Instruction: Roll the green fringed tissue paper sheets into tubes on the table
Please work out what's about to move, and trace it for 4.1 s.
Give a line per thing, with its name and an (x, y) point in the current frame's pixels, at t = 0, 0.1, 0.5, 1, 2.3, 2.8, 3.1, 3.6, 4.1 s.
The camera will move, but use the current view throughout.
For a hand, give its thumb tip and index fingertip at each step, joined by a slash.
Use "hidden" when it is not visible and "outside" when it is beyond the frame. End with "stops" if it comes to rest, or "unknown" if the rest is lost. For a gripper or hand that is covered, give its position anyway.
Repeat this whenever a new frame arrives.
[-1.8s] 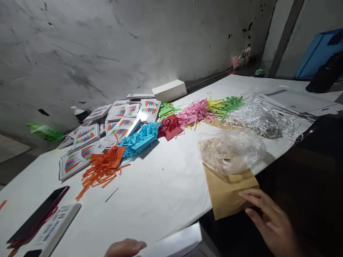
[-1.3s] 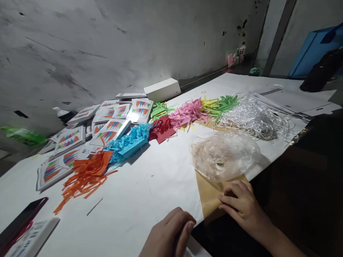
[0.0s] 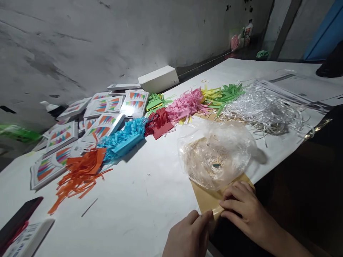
white tassel package with colorful print: (213, 251) (213, 251) (213, 251) (213, 252) (213, 255) outside outside outside outside
brown paper sheet: (215, 196) (215, 196) (215, 197) (215, 197) (216, 197) (226, 204) stops
left hand: (200, 223)/(213, 215) (200, 223)/(213, 214) (204, 222)/(213, 214) (200, 224)/(213, 213) (201, 221)/(212, 211) (192, 226)/(201, 215) outside outside outside
right hand: (224, 205)/(221, 210) (224, 204)/(221, 211) (228, 209)/(220, 216) (226, 208)/(218, 210) (224, 210)/(220, 218) unknown

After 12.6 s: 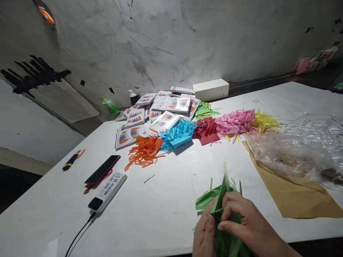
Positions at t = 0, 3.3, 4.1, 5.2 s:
dark green fringed tissue bundle: (225, 218) (273, 122) stops
light green fringed tissue stack: hidden (270, 241) (205, 208) (204, 200)
left hand: (210, 211)/(219, 202) (245, 217)/(252, 221) (192, 234)/(199, 210) (200, 218)/(208, 217)
right hand: (222, 222)/(228, 226) (270, 196)/(251, 185) (223, 220)/(210, 215) (228, 215)/(217, 215)

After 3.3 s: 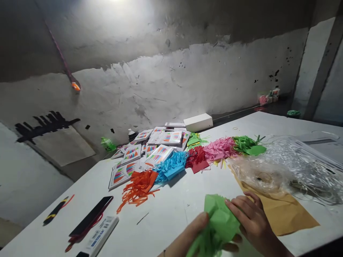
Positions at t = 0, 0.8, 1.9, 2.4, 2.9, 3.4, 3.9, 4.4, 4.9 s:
light green fringed tissue stack: (217, 225) (198, 236) (200, 233) (198, 247) stops
light green fringed tissue sheet: hidden hidden hidden (205, 229) (203, 231) (201, 228) (198, 230) (201, 241) (203, 238)
left hand: (219, 226)/(233, 237) outside/(194, 244) (196, 256)/(204, 253) (192, 226)/(194, 230) (199, 238)/(199, 231) (190, 234)/(192, 242) (192, 236)/(190, 234) (194, 241)/(194, 249) (192, 239)/(191, 245)
right hand: (242, 209)/(226, 202) (217, 252)/(206, 250) (220, 243)/(212, 246) (213, 216)/(210, 218) (206, 234)/(203, 238) (211, 222)/(213, 232) (206, 230)/(203, 237) (212, 235)/(206, 238) (214, 226)/(215, 233)

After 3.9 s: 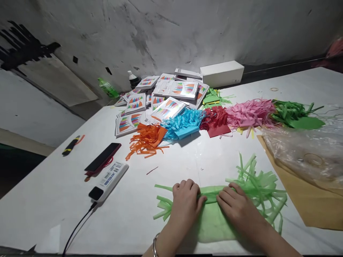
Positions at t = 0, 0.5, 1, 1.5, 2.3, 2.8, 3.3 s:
light green fringed tissue sheet: (211, 194) (215, 206) (217, 204) (214, 205) (220, 207) stops
left hand: (203, 197)/(201, 195) (205, 203)/(205, 209) (203, 199)/(201, 204) (209, 204)/(208, 208) (206, 201)/(207, 206) (209, 205)/(213, 206) (211, 206)/(216, 205)
right hand: (223, 199)/(218, 203) (230, 207)/(221, 205) (233, 198)/(232, 204) (220, 203)/(219, 209) (234, 205)/(229, 209) (229, 207)/(222, 211) (228, 207)/(220, 210)

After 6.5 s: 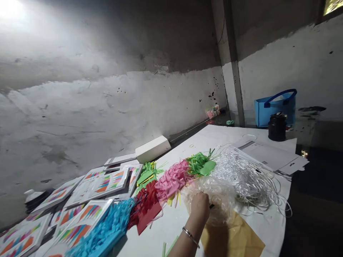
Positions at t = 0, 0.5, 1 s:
left hand: (214, 195)/(212, 199) (221, 222)/(217, 222) unknown

